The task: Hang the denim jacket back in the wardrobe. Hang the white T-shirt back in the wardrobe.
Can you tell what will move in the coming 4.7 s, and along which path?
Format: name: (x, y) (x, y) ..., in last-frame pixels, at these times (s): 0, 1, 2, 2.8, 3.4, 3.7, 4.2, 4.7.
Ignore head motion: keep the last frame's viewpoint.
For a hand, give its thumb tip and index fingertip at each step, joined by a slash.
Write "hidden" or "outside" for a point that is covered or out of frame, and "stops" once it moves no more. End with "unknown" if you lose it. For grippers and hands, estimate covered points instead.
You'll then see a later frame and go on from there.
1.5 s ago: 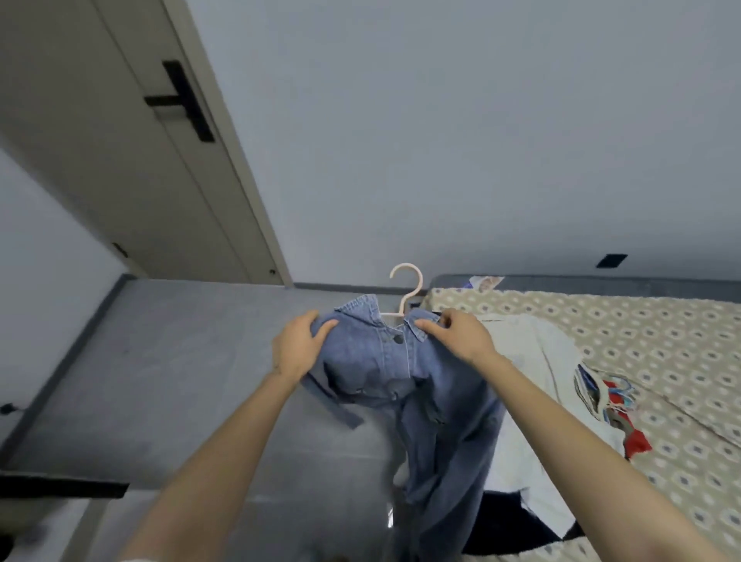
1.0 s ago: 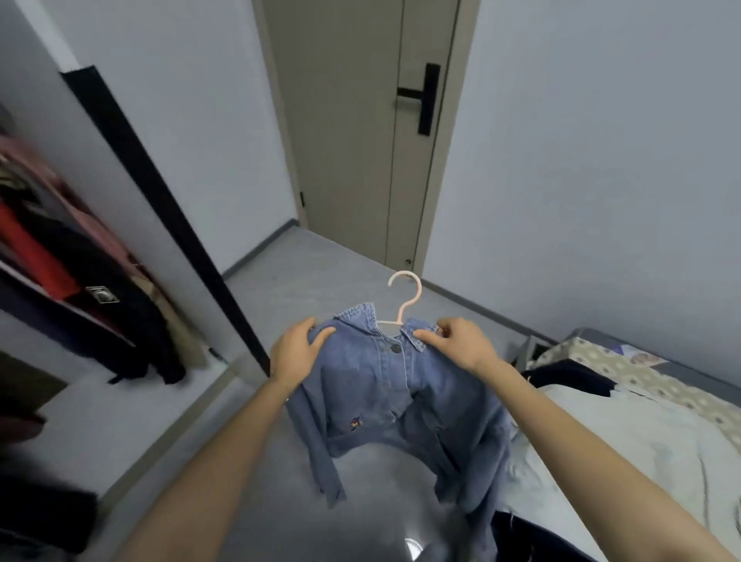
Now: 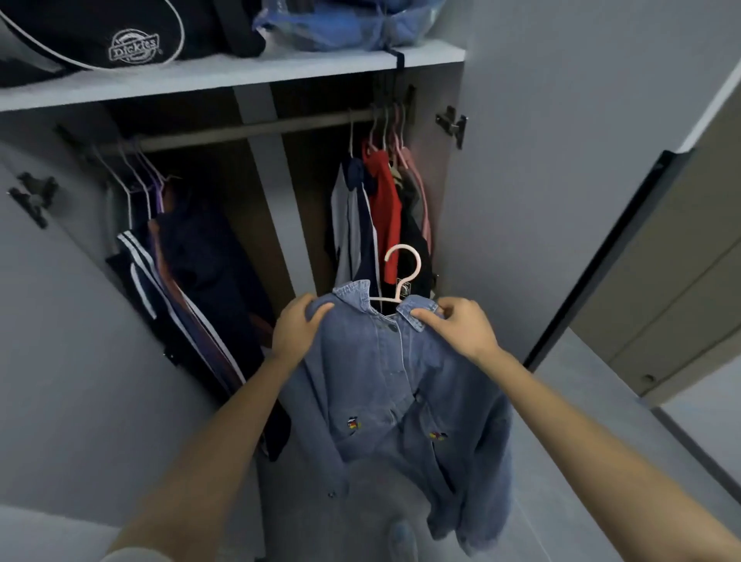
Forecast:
blue denim jacket on pink hanger: (399, 392) (342, 273) (344, 251) (358, 250) (343, 247) (343, 247) (343, 247) hidden
left hand: (328, 302)/(319, 321) (270, 200)/(266, 195) (268, 199)/(263, 185) (313, 194)/(312, 181) (383, 229)/(384, 207) (455, 304)/(460, 279) (656, 474)/(668, 435) outside
right hand: (414, 310)/(453, 322) (326, 186)/(349, 193) (335, 153)/(342, 166) (350, 170)/(361, 173) (419, 230)/(437, 213) (497, 312)/(523, 290) (728, 536)/outside outside

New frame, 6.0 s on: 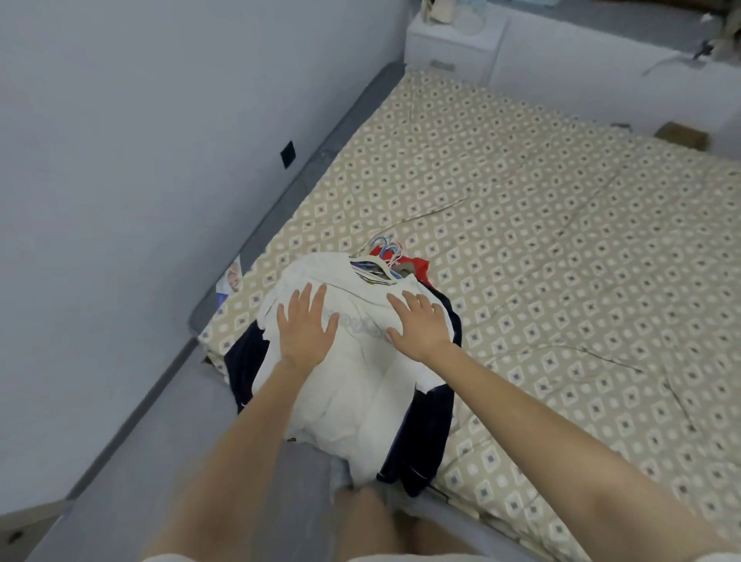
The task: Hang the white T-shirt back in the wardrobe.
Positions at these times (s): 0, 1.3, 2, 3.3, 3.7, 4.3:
white T-shirt on white hanger: (347, 359) (348, 354) (351, 364) outside outside hidden
left hand: (335, 312)/(321, 289) (334, 268)/(327, 266) (304, 281)/(299, 294) outside unknown
right hand: (388, 325)/(392, 292) (395, 297)/(410, 285) (388, 288)/(403, 290) outside unknown

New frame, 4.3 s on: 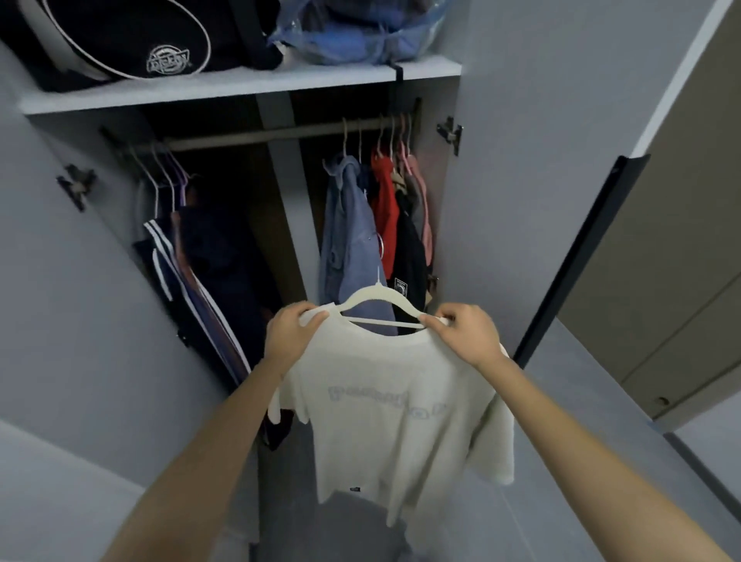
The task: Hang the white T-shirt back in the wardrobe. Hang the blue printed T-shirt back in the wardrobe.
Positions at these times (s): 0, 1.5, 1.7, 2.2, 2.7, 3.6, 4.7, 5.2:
white T-shirt on white hanger: (388, 411) (300, 232) (302, 232) (317, 231) (329, 223) (327, 217) hidden hidden
left hand: (325, 313)/(323, 317) (270, 219)/(257, 203) (269, 218)/(258, 203) (276, 221)/(266, 205) (285, 224)/(276, 209) (379, 252)/(377, 228) outside outside
right hand: (422, 316)/(438, 332) (329, 178)/(335, 190) (330, 177)/(336, 187) (351, 182)/(356, 190) (367, 183)/(369, 190) (410, 272)/(421, 246) outside outside

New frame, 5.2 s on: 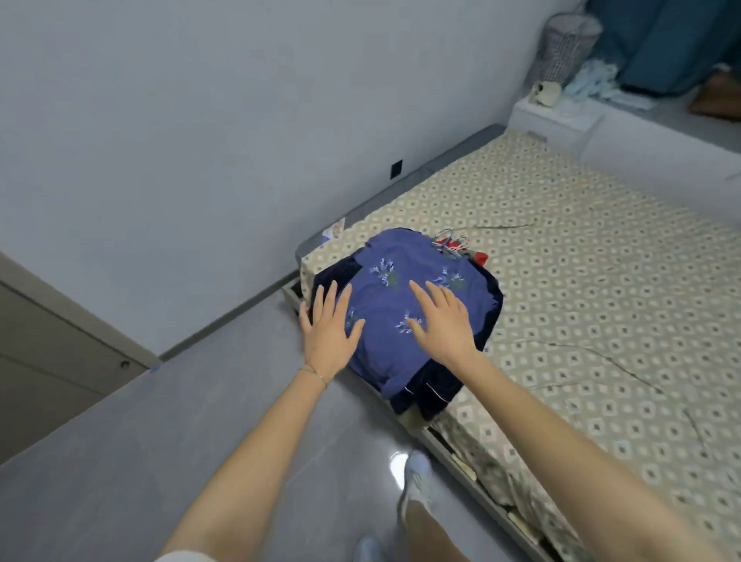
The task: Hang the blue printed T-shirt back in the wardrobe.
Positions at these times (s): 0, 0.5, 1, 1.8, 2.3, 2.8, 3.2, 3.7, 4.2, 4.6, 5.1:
blue floral T-shirt on blue hanger: (405, 301) (405, 301) (405, 301) (405, 301) (412, 297) (400, 277) (366, 289) (306, 353) (264, 457) outside outside
left hand: (360, 317)/(347, 288) (421, 255)/(412, 230) (424, 237)/(417, 220) (415, 246)/(413, 236) (403, 239)/(403, 238) (374, 208)/(372, 213) (316, 241)/(316, 244) (233, 331)/(238, 337) (159, 518)/(170, 524) outside unknown
right hand: (409, 317)/(416, 281) (472, 261)/(479, 236) (471, 252)/(480, 234) (458, 269)/(470, 266) (459, 252)/(466, 260) (438, 217)/(445, 229) (389, 220)/(402, 231) (308, 257)/(330, 261) (255, 373)/(278, 370) outside outside

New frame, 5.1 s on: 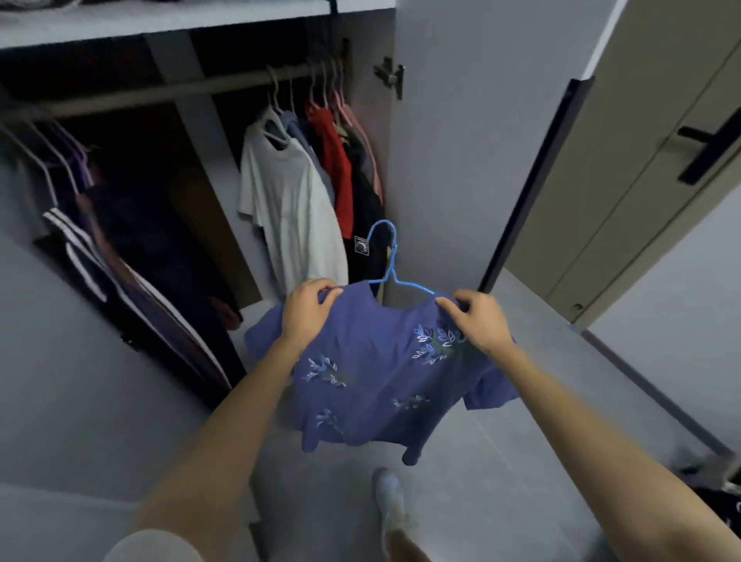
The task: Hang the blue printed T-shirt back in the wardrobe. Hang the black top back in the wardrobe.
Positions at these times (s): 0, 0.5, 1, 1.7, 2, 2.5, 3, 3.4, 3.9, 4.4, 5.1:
blue floral T-shirt on blue hanger: (376, 371) (319, 324) (297, 266) (288, 228) (298, 228) (307, 230) (289, 238) (289, 238) (289, 238) hidden hidden
left hand: (336, 291)/(337, 294) (249, 252)/(246, 249) (240, 221)/(223, 205) (211, 180)/(202, 170) (212, 182)/(202, 169) (237, 177)/(230, 164) (297, 180)/(289, 160) (392, 234)/(388, 210) (583, 352)/(590, 320) outside outside
right hand: (441, 299)/(462, 318) (344, 233)/(359, 243) (305, 180)/(326, 196) (277, 126)/(280, 137) (281, 125)/(284, 135) (289, 140)/(289, 132) (335, 183)/(339, 167) (421, 254)/(433, 232) (625, 392)/(655, 372) outside outside

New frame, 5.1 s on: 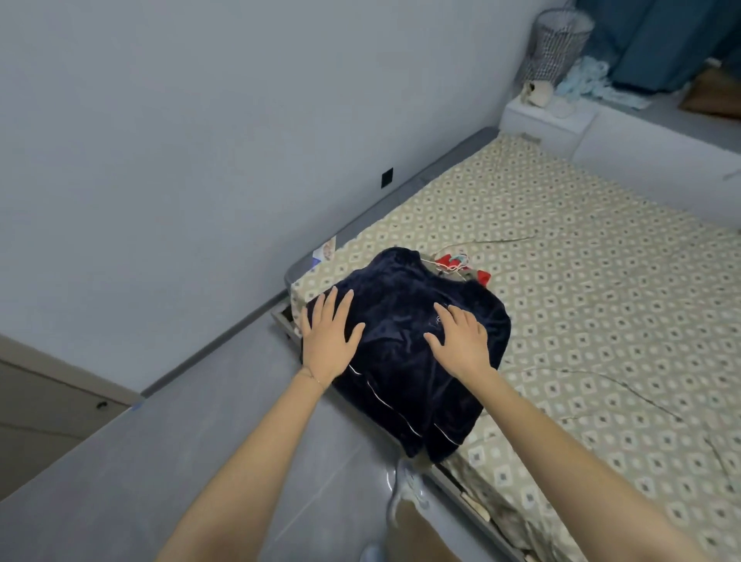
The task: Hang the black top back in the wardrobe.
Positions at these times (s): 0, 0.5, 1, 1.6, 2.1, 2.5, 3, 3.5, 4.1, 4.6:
black velvet top on cream hanger: (405, 342) (405, 342) (405, 342) (412, 344) (405, 340) (412, 330) (401, 335) (302, 406) outside outside
left hand: (361, 321)/(348, 293) (396, 265)/(386, 244) (410, 253)/(405, 237) (414, 263)/(411, 252) (406, 251)/(402, 248) (385, 247)/(381, 247) (319, 276)/(312, 271) (174, 444)/(172, 451) outside unknown
right hand: (427, 330)/(440, 303) (451, 278)/(461, 260) (465, 279)/(479, 269) (465, 290)/(482, 284) (459, 281)/(471, 292) (457, 263)/(465, 274) (398, 246)/(416, 256) (266, 324)/(289, 321) outside unknown

